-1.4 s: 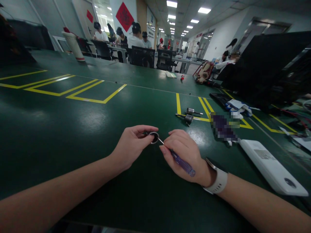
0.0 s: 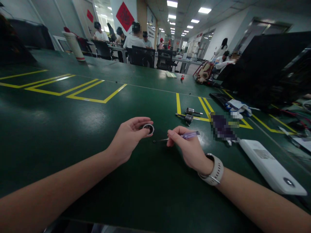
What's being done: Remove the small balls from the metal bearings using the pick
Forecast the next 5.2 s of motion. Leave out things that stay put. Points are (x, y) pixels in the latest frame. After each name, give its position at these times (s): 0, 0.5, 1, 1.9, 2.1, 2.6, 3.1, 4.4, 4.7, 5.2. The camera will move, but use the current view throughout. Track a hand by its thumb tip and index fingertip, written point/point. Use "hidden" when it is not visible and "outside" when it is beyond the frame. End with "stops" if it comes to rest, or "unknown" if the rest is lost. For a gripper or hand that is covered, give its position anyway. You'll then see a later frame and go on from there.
metal bearing housing: (148, 129) (150, 127) (152, 129) (151, 134) (151, 134) (150, 131) (147, 131) (147, 135) stops
purple-handled pick: (180, 137) (176, 139) (188, 146) (175, 148) (174, 150) (185, 137) (175, 138) (174, 139) stops
left hand: (154, 130)/(153, 121) (155, 131)/(151, 120) (156, 131)/(153, 122) (154, 133)/(157, 127) (154, 133)/(157, 128) (155, 138)/(159, 125) (155, 135)/(151, 130) (152, 136)/(150, 138) stops
right hand: (168, 132)/(169, 140) (164, 137)/(166, 145) (174, 137)/(174, 146) (161, 146)/(161, 147) (161, 146)/(161, 147) (173, 131)/(171, 136) (170, 137)/(163, 136) (169, 136)/(161, 138) (165, 141)/(158, 142) (168, 138)/(161, 140)

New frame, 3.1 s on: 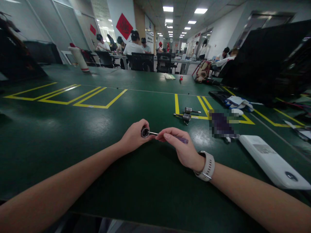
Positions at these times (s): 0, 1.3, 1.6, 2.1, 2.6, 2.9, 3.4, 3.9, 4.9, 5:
metal bearing housing: (145, 132) (146, 136) (147, 137) (147, 137) (146, 135) (150, 132) (154, 129) stops
purple-handled pick: (169, 137) (168, 138) (168, 141) (168, 140) (169, 137) (170, 136) (173, 128) (173, 129) (174, 134) (175, 133)
left hand: (153, 136)/(149, 132) (150, 137)/(148, 139) (149, 138)/(149, 139) (151, 137)/(149, 139) (150, 136)/(148, 139) (152, 132)/(152, 133) (156, 130)/(155, 131) (156, 131)/(155, 131) (159, 130)/(154, 129) (160, 132)/(155, 131)
right hand: (164, 136)/(158, 136) (164, 136)/(156, 137) (160, 140)/(154, 142) (163, 137)/(156, 139) (164, 134)/(157, 138) (163, 133)/(158, 135) (168, 126)/(164, 129) (170, 126)/(165, 130) (169, 130)/(166, 137) (168, 131)/(166, 137)

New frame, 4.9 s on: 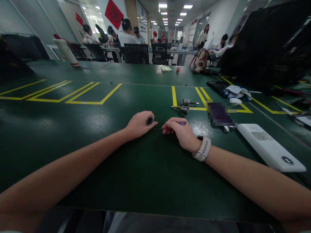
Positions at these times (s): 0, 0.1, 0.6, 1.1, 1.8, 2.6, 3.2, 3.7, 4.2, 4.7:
purple-handled pick: (172, 126) (173, 126) (172, 126) (165, 130) (168, 123) stops
right hand: (166, 123)/(163, 130) (165, 123)/(163, 130) (167, 123)/(162, 129) (158, 130)/(154, 132) (161, 122)/(157, 123) stops

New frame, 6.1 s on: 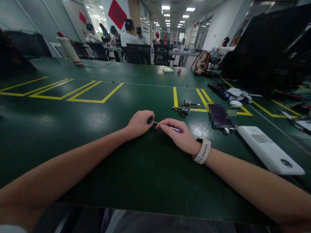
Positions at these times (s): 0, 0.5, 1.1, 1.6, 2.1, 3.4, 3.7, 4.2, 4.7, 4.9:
purple-handled pick: (169, 126) (169, 125) (169, 125) (169, 123) (170, 123) (170, 123) (170, 124) (170, 123) (175, 121) (174, 120)
right hand: (161, 127)/(157, 129) (161, 124)/(156, 126) (162, 124)/(158, 126) (164, 121)/(160, 123) (164, 122)/(160, 124) (164, 121)/(161, 124) (164, 121)/(161, 125) (164, 121)/(161, 124) (170, 119)/(169, 123) (167, 119)/(166, 121)

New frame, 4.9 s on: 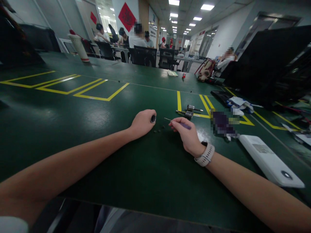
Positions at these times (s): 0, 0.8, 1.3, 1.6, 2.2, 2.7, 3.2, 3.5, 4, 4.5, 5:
metal bearing housing: (153, 118) (148, 110) (152, 113) (153, 113) (150, 113) (156, 119) (158, 122) (167, 131) (172, 141) (170, 143) (170, 143)
purple-handled pick: (178, 123) (158, 147) (182, 179) (196, 141) (196, 143) (195, 147) (194, 147) (204, 141) (205, 154) (199, 172) (196, 171)
small dark metal ball: hidden hidden hidden (180, 166) (180, 166) (179, 165) (178, 164) (179, 154) hidden hidden hidden
left hand: (154, 120)/(154, 120) (154, 108)/(150, 111) (158, 111)/(155, 113) (161, 112)/(156, 114) (155, 111)/(156, 110) (162, 121)/(162, 117) (163, 123)/(163, 118) (170, 133)/(172, 126) (176, 145)/(179, 135) (175, 145)/(178, 137) (176, 145)/(178, 137)
right hand: (172, 122)/(171, 123) (158, 151)/(149, 150) (180, 185)/(170, 185) (188, 141)/(181, 134) (189, 139)/(189, 150) (186, 146)/(186, 156) (184, 147)/(184, 155) (197, 137)/(194, 146) (190, 152)/(185, 153) (182, 167)/(177, 164) (181, 166)/(175, 164)

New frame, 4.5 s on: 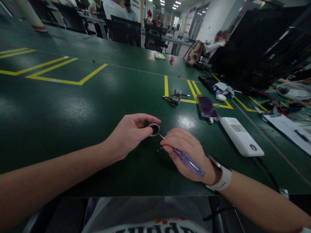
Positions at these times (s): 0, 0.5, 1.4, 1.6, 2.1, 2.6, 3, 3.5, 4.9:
purple-handled pick: (181, 155) (178, 154) (177, 154) (188, 128) (177, 132) (190, 152) (185, 153) (182, 158) (178, 159)
small dark metal ball: (161, 148) (161, 148) (161, 148) (161, 148) (161, 148) (161, 133) hidden hidden hidden
left hand: (158, 131)/(162, 122) (159, 131)/(162, 123) (158, 131)/(161, 124) (158, 128)/(160, 121) (158, 127)/(154, 118) (158, 127)/(157, 116) (161, 133)/(162, 123) stops
right hand: (165, 152)/(159, 150) (164, 151)/(158, 150) (164, 150)/(159, 151) (176, 129)/(172, 136) (167, 132)/(168, 141) (174, 147)/(170, 150) (168, 146)/(165, 146) (165, 150)/(162, 150) (164, 151)/(160, 151)

